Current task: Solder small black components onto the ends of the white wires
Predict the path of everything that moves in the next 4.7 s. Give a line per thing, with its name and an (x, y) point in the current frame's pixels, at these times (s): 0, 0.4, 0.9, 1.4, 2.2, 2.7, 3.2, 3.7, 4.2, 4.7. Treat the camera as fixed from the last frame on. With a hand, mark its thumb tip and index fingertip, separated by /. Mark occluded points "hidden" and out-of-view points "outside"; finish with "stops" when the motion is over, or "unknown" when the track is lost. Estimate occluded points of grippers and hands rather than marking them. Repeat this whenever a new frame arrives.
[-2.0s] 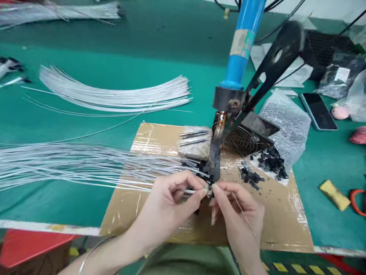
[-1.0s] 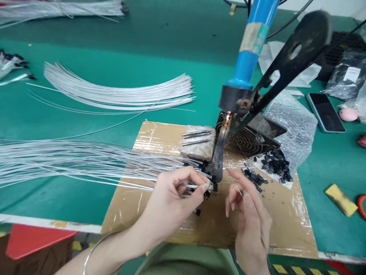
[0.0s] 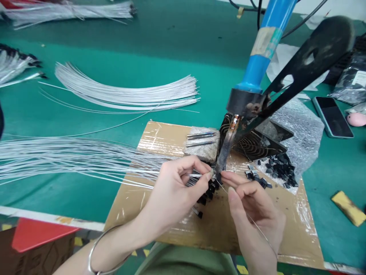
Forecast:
thin solder wire: (249, 217) (249, 215) (249, 215) (249, 215) (247, 214) (246, 215) (244, 216) (243, 217) (237, 219) (238, 217)
left hand: (210, 174)/(209, 179) (211, 172)/(209, 178) (211, 173)/(211, 179) (210, 173)/(210, 178) (209, 174)/(210, 181) (208, 174)/(210, 182) (208, 175)/(210, 184) stops
right hand: (230, 186)/(232, 203) (230, 186)/(232, 201) (229, 186)/(231, 203) (227, 187)/(230, 201) (228, 185)/(230, 200) (226, 188)/(227, 202) (225, 188)/(226, 199) (226, 188)/(225, 200) (221, 193)/(222, 199) (222, 190)/(222, 199)

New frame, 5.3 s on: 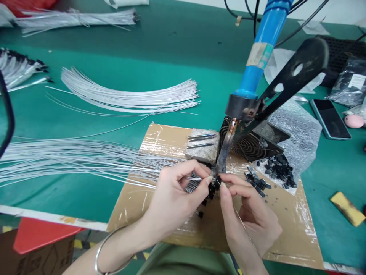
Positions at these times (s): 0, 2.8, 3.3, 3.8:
thin solder wire: (238, 215) hidden (241, 237) (243, 237)
pair of white wires: hidden (86, 138) (111, 175) (114, 176)
left hand: (209, 177)/(211, 186) (153, 152)/(146, 159) (181, 197)/(172, 209) (182, 196)/(177, 206)

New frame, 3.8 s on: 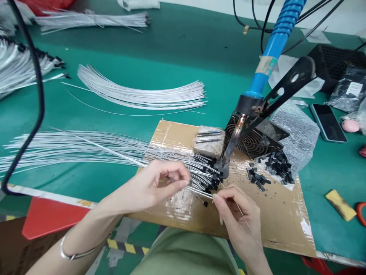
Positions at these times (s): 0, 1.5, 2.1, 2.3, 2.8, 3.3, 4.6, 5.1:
thin solder wire: (245, 219) (247, 211) (248, 209) (249, 209) (251, 207) (248, 208) (302, 234) (297, 229)
pair of white wires: (134, 161) (141, 166) (140, 165) (140, 166) (141, 168) (140, 169) stops
left hand: (191, 183)/(187, 192) (215, 187)/(209, 200) (213, 186)/(210, 199) (214, 186)/(212, 197) (215, 183)/(211, 192) (215, 185)/(211, 194) (210, 182)/(212, 184) (210, 183)/(212, 188)
right hand: (216, 192)/(214, 208) (221, 191)/(215, 192) (222, 190)/(215, 192) (222, 188)/(215, 192) (227, 185)/(217, 186) (220, 188)/(215, 190) (267, 189)/(268, 189) (263, 189)/(266, 187)

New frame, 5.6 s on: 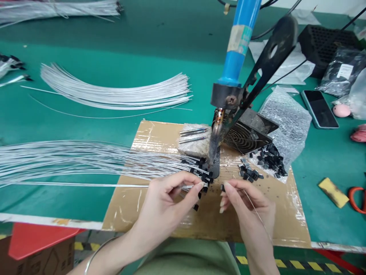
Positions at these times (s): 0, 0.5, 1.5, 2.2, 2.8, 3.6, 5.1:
thin solder wire: (257, 215) (243, 211) (238, 211) (240, 205) (241, 204) (239, 207) (235, 209)
pair of white wires: (116, 186) (117, 183) (118, 177) (117, 170) (115, 169) stops
small black component: (223, 187) (207, 187) (210, 179) (210, 170) stops
left hand: (197, 184)/(202, 192) (204, 185)/(204, 197) (203, 178)/(202, 186) (204, 167)/(202, 173) (203, 167)/(202, 173) (202, 168)/(202, 174) (200, 168)/(203, 176)
right hand: (224, 184)/(223, 186) (210, 183)/(210, 186) (227, 186)/(225, 204) (221, 180)/(223, 192) (222, 178)/(225, 192) (221, 179)/(223, 192) (217, 181)/(218, 192)

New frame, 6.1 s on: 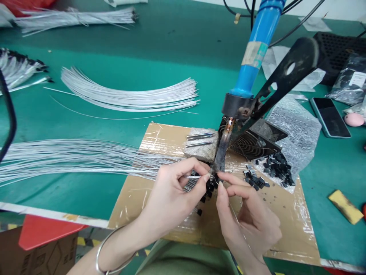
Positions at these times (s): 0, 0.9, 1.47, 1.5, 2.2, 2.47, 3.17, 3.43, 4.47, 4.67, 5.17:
thin solder wire: (237, 218) (236, 218) (237, 218) (237, 218) (288, 199) (303, 204) (298, 202) (299, 203) (250, 233) (246, 229) (244, 231)
pair of white wires: hidden hidden hidden hidden hidden hidden (138, 101) (123, 88) (126, 169) (126, 169) (128, 163)
left hand: (206, 175)/(209, 183) (207, 176)/(210, 184) (206, 176)/(210, 186) (206, 176)/(210, 186) (189, 172)/(197, 173) (160, 122)/(157, 120) (157, 95)/(157, 101) (136, 84)/(134, 91) (170, 188)/(156, 203) (169, 186)/(150, 203) (210, 202)/(208, 215)
right hand: (220, 187)/(220, 195) (220, 187)/(221, 193) (222, 185)/(220, 191) (222, 185)/(221, 191) (299, 196)/(280, 192) (328, 203)/(296, 193) (302, 191)/(283, 195) (302, 191)/(288, 197) (218, 203)/(219, 219) (219, 203)/(217, 220) (217, 201)/(214, 215)

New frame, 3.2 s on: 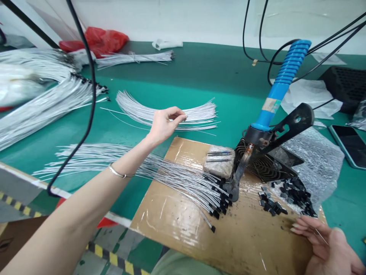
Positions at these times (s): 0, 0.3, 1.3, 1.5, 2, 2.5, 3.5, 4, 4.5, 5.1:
thin solder wire: (322, 237) (323, 238) (267, 256) (262, 252) (260, 254) (268, 248) (262, 241) (263, 240) (266, 238) (261, 239)
pair of white wires: (172, 120) (167, 113) (161, 175) (162, 175) (162, 170) (161, 175) (159, 176) (159, 177) (158, 183) (158, 186)
left hand: (186, 116)/(185, 121) (176, 110)/(174, 115) (192, 196)/(180, 208) (191, 195)/(175, 208) (226, 217)/(223, 231) (228, 207)/(219, 216) (225, 208)/(218, 219) (227, 210)/(220, 220) (228, 208)/(219, 217) (227, 204)/(218, 214)
right hand: (325, 224)/(304, 226) (326, 224)/(309, 229) (234, 218)/(234, 237) (235, 219)/(233, 237) (233, 218)/(229, 231) (251, 212)/(233, 213) (233, 213)/(225, 214) (233, 212)/(226, 214) (233, 209)/(226, 210) (231, 209)/(225, 208)

